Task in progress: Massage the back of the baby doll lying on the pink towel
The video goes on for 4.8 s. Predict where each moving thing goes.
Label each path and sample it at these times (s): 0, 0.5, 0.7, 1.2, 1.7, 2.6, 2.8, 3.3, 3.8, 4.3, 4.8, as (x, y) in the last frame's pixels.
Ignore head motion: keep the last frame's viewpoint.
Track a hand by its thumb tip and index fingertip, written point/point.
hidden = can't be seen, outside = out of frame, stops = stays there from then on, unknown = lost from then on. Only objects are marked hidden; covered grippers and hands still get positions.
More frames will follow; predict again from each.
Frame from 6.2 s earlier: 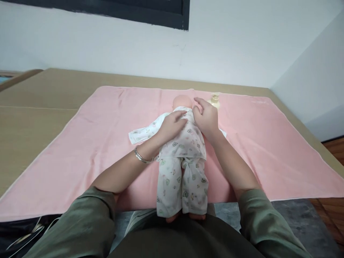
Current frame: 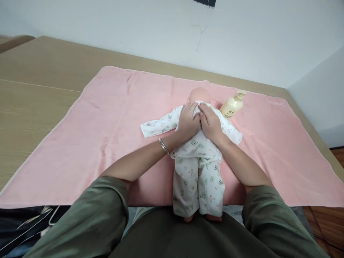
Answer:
left hand: (196, 114)/(201, 105) (193, 112)/(198, 108) (193, 114)/(198, 108) (193, 114)/(198, 110) (193, 115)/(198, 109) (194, 114)/(198, 107) (196, 116)/(198, 107) (196, 115)/(197, 107) (198, 117)/(198, 109) (200, 118)/(199, 109) (200, 118)/(199, 112)
right hand: (202, 114)/(196, 105) (199, 121)/(194, 111) (199, 117)/(200, 105) (198, 120)/(200, 106) (199, 118)/(197, 108) (200, 117)/(202, 106) (202, 117)/(202, 106) (202, 121)/(203, 111) (204, 117)/(204, 108) (203, 116)/(203, 106) (204, 116)/(204, 109)

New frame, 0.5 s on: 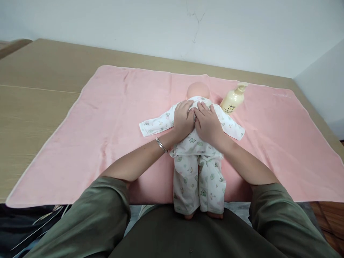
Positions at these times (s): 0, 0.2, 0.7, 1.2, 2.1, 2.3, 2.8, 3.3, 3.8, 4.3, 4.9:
left hand: (191, 109)/(196, 104) (191, 110)/(196, 104) (191, 110)/(197, 106) (190, 112)/(196, 105) (192, 111)/(197, 103) (194, 113)/(196, 103) (194, 111)/(195, 103) (196, 114)/(196, 105) (198, 114)/(197, 105) (199, 115)/(197, 108) (196, 114)/(195, 106)
right hand: (197, 117)/(193, 108) (197, 113)/(198, 101) (196, 116)/(198, 101) (197, 114)/(195, 104) (198, 113)/(201, 101) (200, 113)/(201, 101) (201, 118)/(202, 107) (202, 113)/(203, 103) (201, 112)/(202, 101) (203, 112)/(203, 104) (203, 114)/(203, 109)

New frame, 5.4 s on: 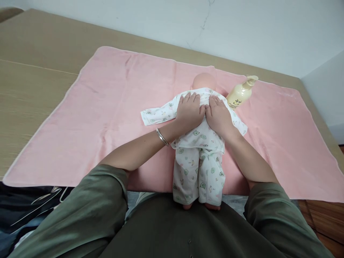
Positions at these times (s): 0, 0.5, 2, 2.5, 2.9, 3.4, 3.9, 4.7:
baby doll in white printed pajamas: (200, 136) (200, 136) (199, 136) (200, 137) (200, 136) (200, 136) (200, 135) (209, 137)
left hand: (201, 105)/(199, 97) (200, 105)/(199, 100) (200, 105)/(199, 99) (200, 106)/(200, 99) (200, 106)/(200, 96) (197, 103)/(200, 96) (198, 104)/(201, 96) (217, 80)/(228, 85)
right hand: (207, 105)/(209, 96) (206, 107)/(208, 97) (207, 110)/(202, 105) (207, 108)/(203, 101) (207, 107)/(202, 97) (203, 107)/(200, 97) (206, 106)/(202, 95) (240, 86)/(248, 63)

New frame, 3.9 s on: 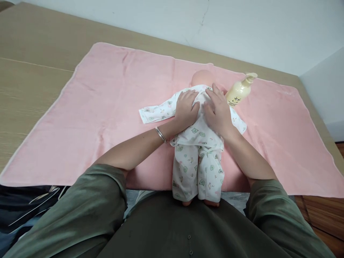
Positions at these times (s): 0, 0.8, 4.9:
left hand: (197, 102)/(200, 94) (216, 77)/(227, 82) unknown
right hand: (204, 104)/(201, 92) (239, 84)/(247, 61) unknown

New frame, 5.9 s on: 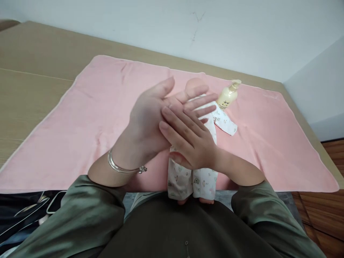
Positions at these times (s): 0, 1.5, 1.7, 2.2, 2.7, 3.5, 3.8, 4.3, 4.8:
baby doll in white printed pajamas: (207, 125) (192, 135) stops
right hand: (165, 156)/(151, 129) (190, 114)/(189, 103) (193, 106)/(195, 96) (193, 112)/(193, 100) (198, 110)/(201, 101) (199, 110)/(200, 113) (200, 105)/(200, 108) (198, 109)/(201, 114) (199, 104)/(201, 107)

